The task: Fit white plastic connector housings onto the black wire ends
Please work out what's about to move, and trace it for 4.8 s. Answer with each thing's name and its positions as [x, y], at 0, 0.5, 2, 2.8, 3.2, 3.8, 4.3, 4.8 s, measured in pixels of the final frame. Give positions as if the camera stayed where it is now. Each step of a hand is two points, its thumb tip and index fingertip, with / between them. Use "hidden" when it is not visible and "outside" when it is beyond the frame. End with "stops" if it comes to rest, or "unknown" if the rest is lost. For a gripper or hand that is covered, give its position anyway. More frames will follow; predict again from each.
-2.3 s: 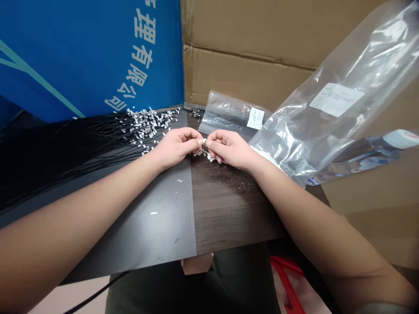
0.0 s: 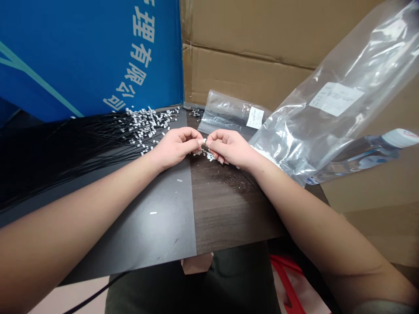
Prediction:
thin black wire: [238, 175] [244, 183] [245, 186] stops

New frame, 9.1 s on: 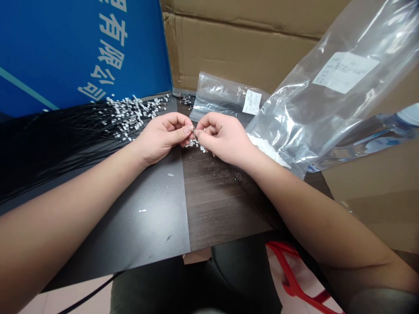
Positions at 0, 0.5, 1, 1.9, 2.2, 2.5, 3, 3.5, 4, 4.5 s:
thin black wire: [244, 187] [243, 189] [244, 188] [194, 129] [194, 129] [194, 129] [195, 130] [195, 130] [242, 193] [242, 194]
right hand: [196, 135]/[200, 137] [196, 136]/[200, 139] [194, 137]/[198, 139] [196, 136]/[198, 133] [196, 136]/[199, 134] [196, 136]/[198, 133] [197, 136]/[199, 134] [196, 136]/[201, 132] [195, 135]/[202, 129] [192, 135]/[202, 128]

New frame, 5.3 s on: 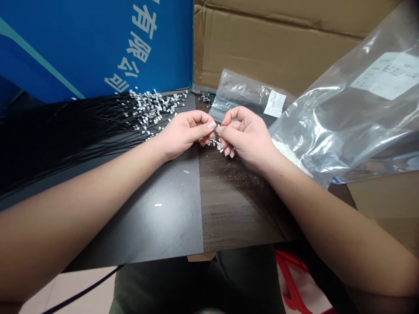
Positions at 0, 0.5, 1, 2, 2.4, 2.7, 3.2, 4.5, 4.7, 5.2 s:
thin black wire: [262, 198] [262, 198] [258, 200] [260, 186] [259, 187] [259, 187] [255, 189] [253, 191] [253, 192] [251, 194]
right hand: [213, 132]/[225, 125] [213, 131]/[225, 125] [207, 128]/[222, 133] [218, 136]/[221, 135] [218, 138]/[220, 136] [217, 136]/[219, 135] [212, 135]/[216, 136] stops

